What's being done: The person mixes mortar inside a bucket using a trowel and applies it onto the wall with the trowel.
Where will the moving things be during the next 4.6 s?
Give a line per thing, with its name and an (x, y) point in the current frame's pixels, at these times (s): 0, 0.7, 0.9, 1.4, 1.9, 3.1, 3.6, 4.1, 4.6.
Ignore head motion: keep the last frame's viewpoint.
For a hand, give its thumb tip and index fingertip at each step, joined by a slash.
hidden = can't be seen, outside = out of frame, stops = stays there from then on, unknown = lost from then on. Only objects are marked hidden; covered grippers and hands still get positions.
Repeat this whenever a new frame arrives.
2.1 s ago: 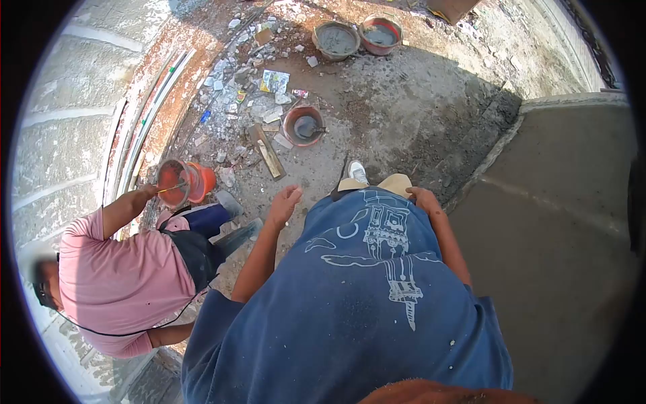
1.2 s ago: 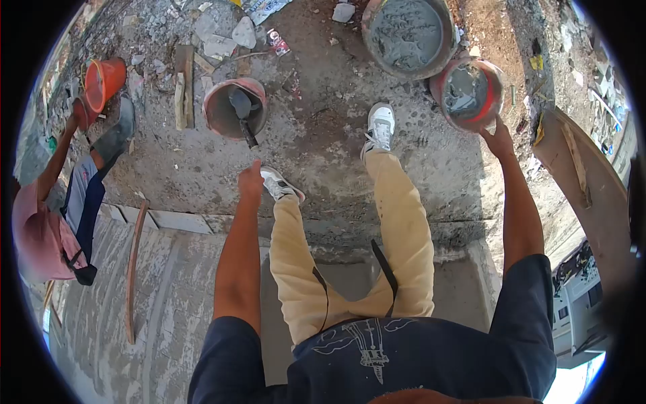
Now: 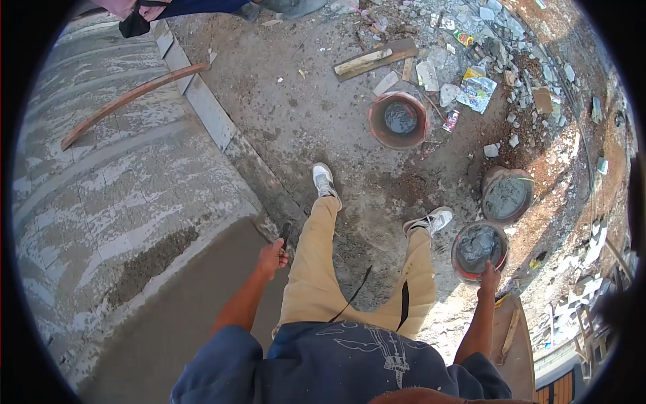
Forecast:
red bucket of mortar with wire handle: (479, 250) (305, 106) (287, 83) (281, 73) stops
steel trowel with black handle: (286, 232) (200, 214) (208, 192) (261, 91) (311, 53) (291, 77) (289, 51) (290, 61) (270, 78)
left hand: (282, 237)/(285, 250) (200, 219)/(207, 228) (207, 203)/(213, 212) (251, 111)/(260, 116) (316, 107)/(317, 109) (329, 108)/(329, 109) (327, 107)/(329, 108) (324, 102)/(328, 104) (323, 99)/(329, 101)
right hand: (487, 261)/(485, 265) (278, 120)/(290, 106) (265, 98)/(271, 85) (248, 98)/(266, 100) (306, 56)/(308, 48) (283, 78)/(292, 77) (278, 47)/(279, 43) (281, 63)/(287, 62) (263, 77)/(267, 75)

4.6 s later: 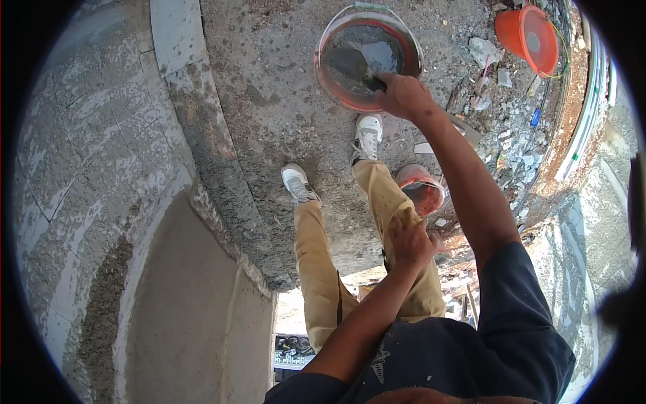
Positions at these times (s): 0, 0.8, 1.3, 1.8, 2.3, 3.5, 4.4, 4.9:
steel trowel with black handle: (361, 74) (370, 65) (355, 69) (399, 65) (383, 98) (353, 73) (373, 33) (372, 69)
left hand: (430, 234)/(424, 221) (431, 232)/(422, 218) (432, 231)/(425, 216) (433, 229)/(424, 215) (430, 229)/(420, 216) (432, 229)/(422, 208) (431, 220)/(423, 210) (437, 222)/(427, 210)
right hand: (377, 93)/(376, 83) (380, 93)/(379, 80) (356, 87)/(356, 85) (402, 81)/(405, 67) (390, 104)/(393, 105) (356, 78)/(354, 85) (399, 51)/(391, 36) (400, 84)/(399, 77)

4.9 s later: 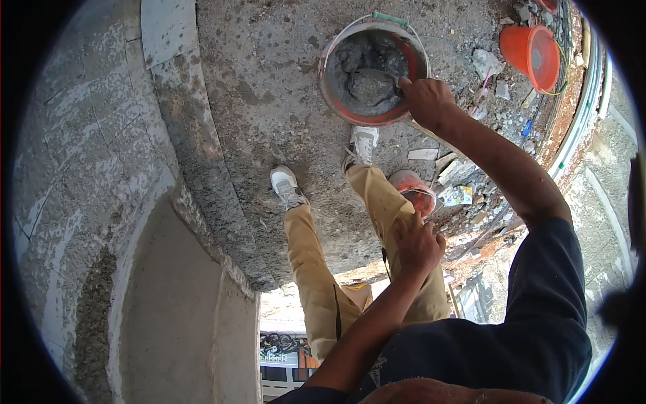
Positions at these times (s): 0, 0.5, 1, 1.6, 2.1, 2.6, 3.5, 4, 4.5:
steel trowel with black handle: (384, 77) (396, 76) (367, 90) (408, 53) (391, 101) (372, 99) (397, 80) (372, 89) (382, 80)
right hand: (413, 96)/(411, 87) (410, 86)/(410, 78) (367, 106)/(370, 102) (419, 86)/(423, 77) (391, 105)/(397, 102) (375, 106)/(381, 103) (416, 104)/(411, 96) (398, 104)/(391, 93) (390, 91)/(388, 81)

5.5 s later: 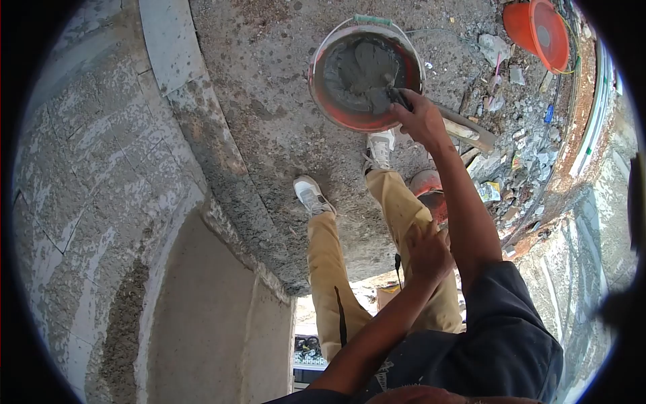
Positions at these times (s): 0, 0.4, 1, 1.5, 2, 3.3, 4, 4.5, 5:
steel trowel with black handle: (386, 86) (383, 97) (399, 84) (375, 103) (378, 81) (400, 106) (351, 109) (364, 93) (243, 151)
left hand: (452, 243)/(443, 228) (451, 243)/(442, 231) (452, 240)/(442, 229) (450, 243)/(443, 227) (451, 243)/(444, 227) (449, 245)/(440, 231) (448, 248)/(437, 230) (365, 254)/(341, 240) (283, 277)/(264, 265)
right hand: (394, 102)/(397, 98) (405, 114)/(397, 104) (406, 95)/(404, 86) (372, 110)/(369, 106) (382, 107)/(384, 87) (419, 145)/(420, 128) (363, 145)/(366, 136) (370, 146)/(360, 118) (215, 184)/(226, 173)

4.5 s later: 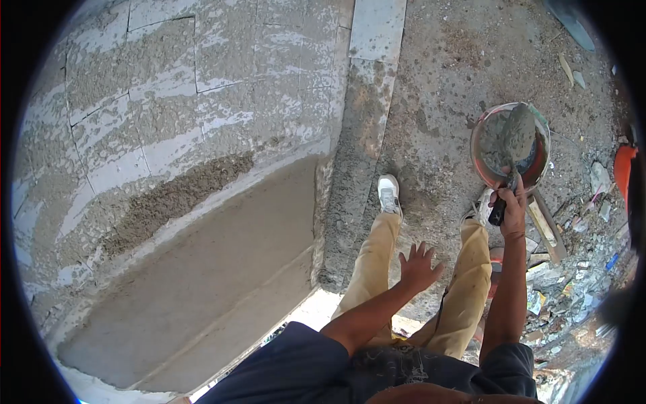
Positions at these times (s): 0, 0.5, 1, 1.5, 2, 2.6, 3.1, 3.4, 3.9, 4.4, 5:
steel trowel with black handle: (515, 154) (429, 137) (382, 128) (498, 152) (505, 164) (484, 148) (270, 96) (516, 165) (496, 161) (508, 165) (338, 77)
left hand: (442, 268)/(430, 249) (363, 249)/(352, 231) (358, 247)/(351, 233) (374, 253)/(364, 237) (380, 255)/(370, 238) (361, 246)/(353, 233) (359, 245)/(352, 234) (363, 247)/(356, 233) (375, 249)/(366, 234) (373, 247)/(365, 232) (352, 250)/(347, 240)
right hand: (502, 188)/(503, 168) (387, 143)/(400, 142) (370, 161)/(383, 149) (502, 163)/(505, 159) (497, 188)/(507, 178) (445, 153)/(460, 147) (275, 133)/(281, 119) (501, 184)/(510, 180) (492, 170)/(500, 165) (499, 191)/(504, 186) (321, 101)/(329, 98)

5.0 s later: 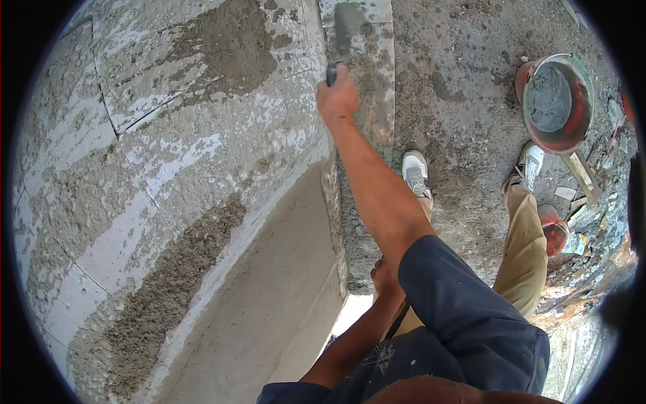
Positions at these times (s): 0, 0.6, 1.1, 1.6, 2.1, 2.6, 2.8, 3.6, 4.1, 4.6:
steel trowel with black handle: (343, 42) (568, 124) (541, 124) (550, 119) (463, 99) (446, 99) (570, 124) (545, 111) (555, 114) (315, 123)
left hand: (411, 272)/(399, 260) (422, 263)/(407, 248) (442, 262)/(424, 247) (442, 261)/(424, 245) (416, 265)/(401, 248) (417, 263)/(401, 249) (423, 263)/(406, 249) (443, 262)/(425, 246) (435, 263)/(417, 248) (421, 270)/(405, 256)
right hand: (324, 84)/(335, 77) (561, 146)/(567, 139) (539, 137)/(542, 135) (548, 150)/(547, 139) (422, 122)/(435, 114) (434, 149)/(448, 132) (564, 150)/(571, 142) (548, 127)/(551, 115) (552, 146)/(551, 133) (301, 172)/(317, 157)

